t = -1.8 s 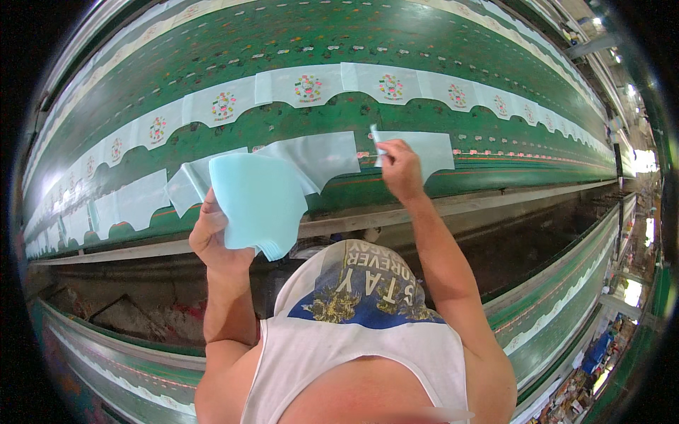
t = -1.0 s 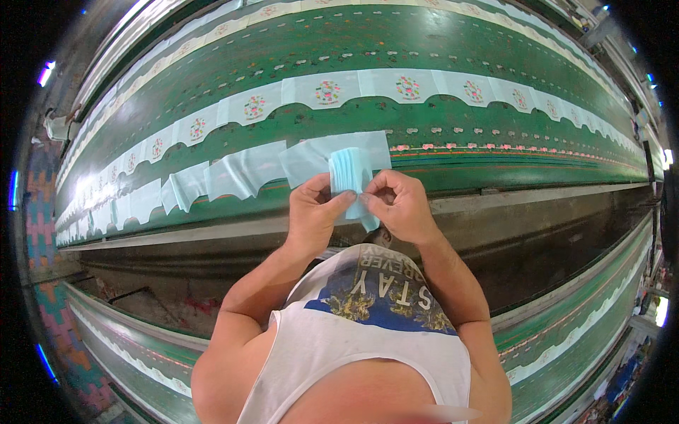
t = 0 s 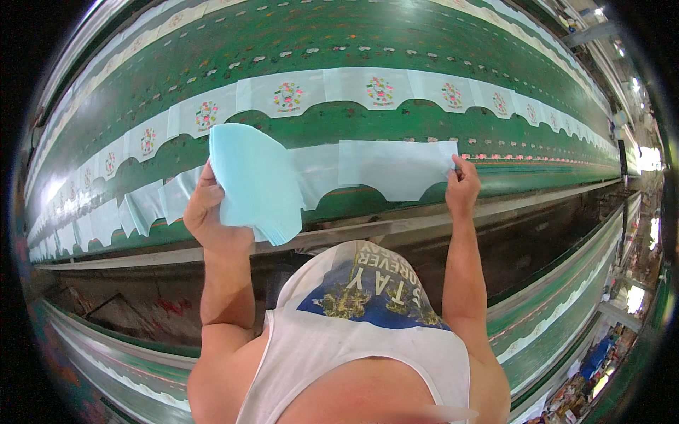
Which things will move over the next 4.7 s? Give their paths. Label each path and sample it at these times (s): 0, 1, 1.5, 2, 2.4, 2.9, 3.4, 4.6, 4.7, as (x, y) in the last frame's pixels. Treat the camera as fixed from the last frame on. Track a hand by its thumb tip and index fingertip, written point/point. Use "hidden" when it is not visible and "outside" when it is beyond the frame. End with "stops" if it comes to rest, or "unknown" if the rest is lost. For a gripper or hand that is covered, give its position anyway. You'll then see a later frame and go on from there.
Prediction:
stack of light blue fabric pieces: (255, 182) (459, 203) (456, 199) (429, 190) (394, 161) (433, 178) (511, 194) (520, 159) (528, 159)
light blue fabric piece: (398, 169) (429, 163) stops
light blue fabric piece: hidden hidden hidden (464, 178) (535, 146) (484, 156) (493, 156) stops
left hand: (212, 191)/(227, 147) (464, 217)/(463, 204) (455, 210)/(457, 192) (408, 192)/(419, 162) (364, 174)/(384, 130) (405, 189)/(416, 148) (511, 202)/(509, 187) (514, 160)/(511, 128) (526, 161)/(520, 131)
right hand: (452, 172)/(454, 157) (467, 217)/(467, 213) (466, 212)/(469, 214) (518, 175)/(518, 171) (555, 160)/(556, 148) (462, 167)/(458, 157) (515, 199)/(510, 193) (541, 161)/(540, 157) (539, 161)/(538, 156)

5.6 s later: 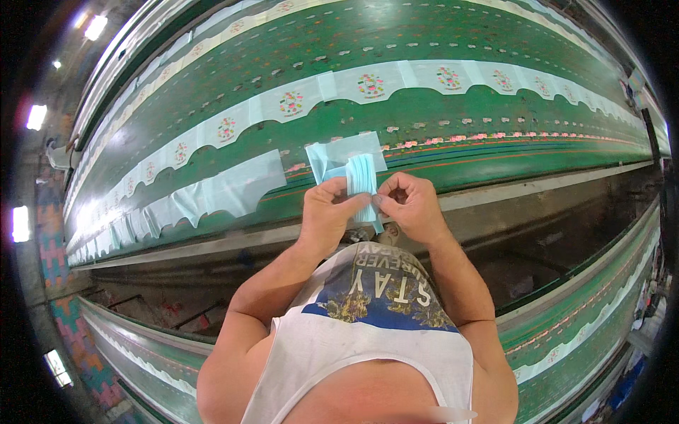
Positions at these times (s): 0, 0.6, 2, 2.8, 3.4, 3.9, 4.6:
stack of light blue fabric pieces: (362, 185) (369, 180) (309, 208) (344, 205) (444, 161) (437, 160) (536, 145)
light blue fabric piece: hidden hidden (516, 119) (434, 149) (463, 139) stops
light blue fabric piece: hidden hidden hidden hidden (458, 159) (492, 146) (521, 140)
left hand: (366, 199)/(365, 183) (373, 191)/(375, 178) (260, 229)/(263, 198) (329, 218)/(331, 175) (433, 165)/(434, 144) (414, 164)/(399, 132) (535, 149)/(531, 132)
right hand: (376, 200)/(381, 198) (381, 193)/(385, 193) (524, 125)/(522, 109) (393, 167)/(384, 157) (470, 152)/(471, 153) (533, 127)/(532, 127) (548, 138)/(544, 135)

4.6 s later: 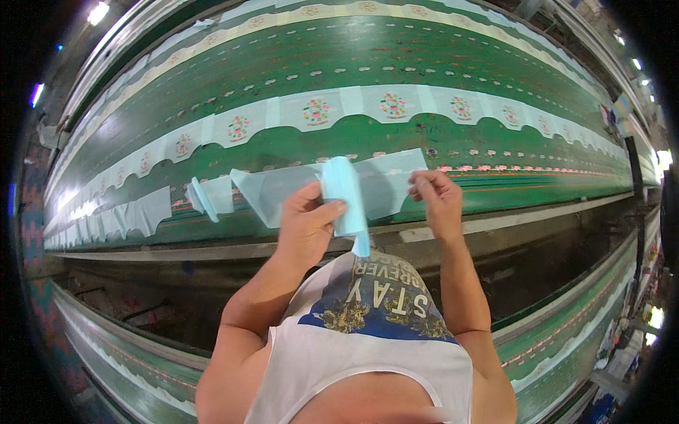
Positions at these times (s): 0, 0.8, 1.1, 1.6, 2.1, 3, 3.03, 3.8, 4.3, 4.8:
stack of light blue fabric pieces: (345, 199) (386, 204) (418, 207) (464, 214) (468, 206) (356, 196) (349, 195) (363, 204) (463, 197) (504, 200)
light blue fabric piece: hidden hidden hidden hidden hidden (521, 176) (530, 171) (478, 167) (467, 163) (467, 163)
left hand: (340, 206)/(340, 183) (390, 215)/(392, 200) (422, 217)/(422, 202) (469, 223)/(467, 211) (476, 214)/(475, 201) (312, 211)/(325, 170) (305, 210)/(318, 168) (319, 221)/(335, 185) (466, 204)/(461, 182) (511, 202)/(509, 195)
right hand: (419, 180)/(414, 175) (402, 218)/(407, 217) (434, 219)/(439, 219) (475, 226)/(479, 226) (477, 214)/(479, 217) (562, 174)/(564, 163) (569, 174)/(572, 162) (449, 174)/(442, 159) (470, 198)/(466, 194) (511, 203)/(510, 203)

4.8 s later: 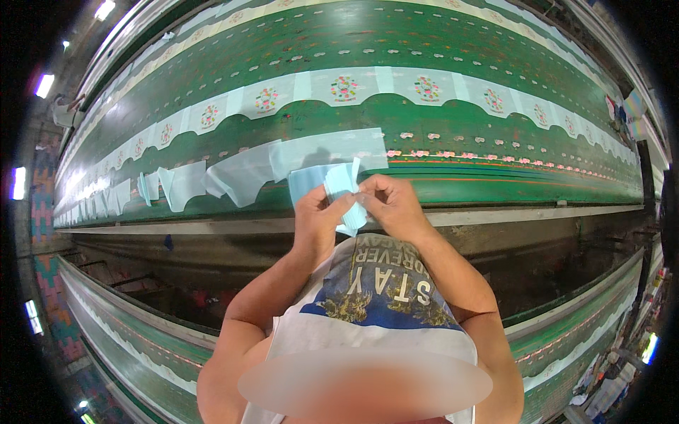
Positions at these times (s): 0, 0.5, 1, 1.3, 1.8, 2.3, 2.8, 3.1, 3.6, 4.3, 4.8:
stack of light blue fabric pieces: (341, 193) (261, 186) (257, 167) (248, 146) (290, 161) (477, 187) (484, 186) (489, 183) (461, 168) (448, 158) (499, 167)
light blue fabric piece: hidden (402, 140) (410, 134) (417, 128) (428, 155) (438, 146) stops
light blue fabric piece: hidden hidden hidden hidden hidden hidden hidden hidden (531, 184) (529, 151) (507, 155)
left hand: (349, 196)/(351, 186) (217, 188)/(212, 168) (205, 163)/(215, 139) (211, 155)/(222, 135) (265, 164)/(270, 141) (482, 194)/(479, 187) (493, 200)/(491, 194) (499, 193)/(500, 185) (424, 169)/(435, 144) (409, 164)/(425, 129) (501, 178)/(497, 159)
right hand: (358, 197)/(359, 197) (450, 142)/(448, 140) (447, 140)/(443, 132) (469, 125)/(466, 113) (480, 156)/(476, 149) (490, 195)/(488, 187) (501, 201)/(502, 201) (506, 195)/(506, 197) (577, 178)/(578, 173) (509, 164)/(508, 148) (499, 180)/(496, 171)

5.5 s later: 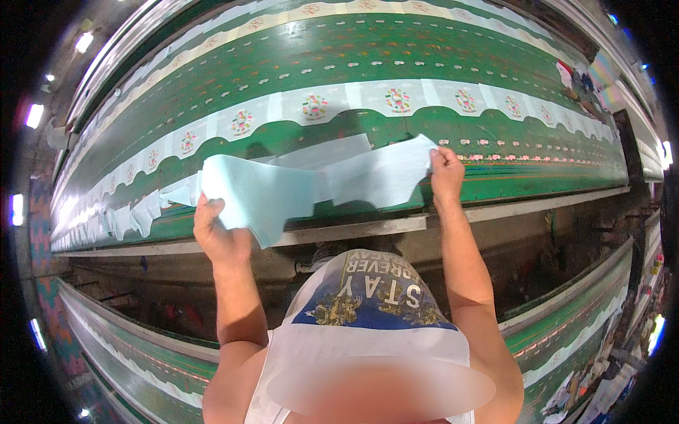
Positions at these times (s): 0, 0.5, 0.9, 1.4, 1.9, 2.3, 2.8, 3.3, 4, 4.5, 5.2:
stack of light blue fabric pieces: (255, 196) (285, 177) (393, 167) (449, 174) (505, 184) (520, 193) (506, 180) (397, 153) (422, 152) (523, 154) (532, 164)
light blue fabric piece: (382, 176) (417, 171) (427, 162) (427, 162) (427, 162) (427, 162) (427, 162) (427, 162) (427, 162) (427, 162) hidden
light blue fabric piece: hidden hidden hidden hidden hidden hidden (499, 179) (555, 147) (493, 162) (525, 157) (525, 157)
left hand: (219, 202)/(221, 171) (266, 179)/(277, 149) (392, 175)/(392, 163) (455, 181)/(453, 171) (508, 193)/(505, 182) (521, 201)/(518, 188) (502, 182)/(501, 162) (391, 158)/(379, 127) (412, 163)/(406, 131) (527, 164)/(524, 148) (539, 163)/(520, 140)
right hand: (432, 151)/(430, 150) (473, 156)/(472, 152) (418, 175)/(419, 171) (463, 185)/(468, 188) (513, 196)/(515, 194) (528, 201)/(528, 201) (533, 176)/(534, 176) (569, 146)/(568, 135) (468, 176)/(463, 167) (534, 157)/(531, 158) (555, 162)/(553, 160)

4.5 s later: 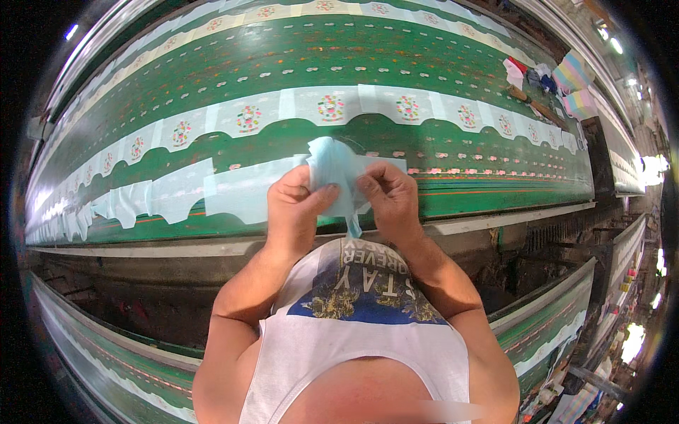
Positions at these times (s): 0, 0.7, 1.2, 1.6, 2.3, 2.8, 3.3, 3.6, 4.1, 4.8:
stack of light blue fabric pieces: (332, 178) (332, 193) (432, 185) (461, 184) (472, 187) (517, 187) (506, 185) (477, 185) (485, 182) (532, 180)
light blue fabric piece: hidden (427, 188) (442, 188) (489, 176) stops
light blue fabric piece: hidden hidden hidden hidden hidden (536, 187) (544, 177) (563, 156) (515, 173) (530, 176)
left hand: (329, 192)/(328, 170) (323, 194)/(303, 164) (417, 179)/(412, 154) (463, 187)/(465, 176) (471, 195)/(475, 185) (515, 190)/(515, 176) (505, 189)/(490, 159) (484, 192)/(463, 157) (482, 192)/(465, 157) (529, 183)/(529, 171)
right hand: (361, 179)/(359, 180) (470, 174)/(468, 171) (479, 177)/(482, 170) (471, 193)/(473, 187) (483, 201)/(484, 201) (540, 190)/(540, 192) (569, 174)/(570, 169) (558, 164)/(559, 153) (490, 182)/(483, 170) (540, 172)/(538, 173)

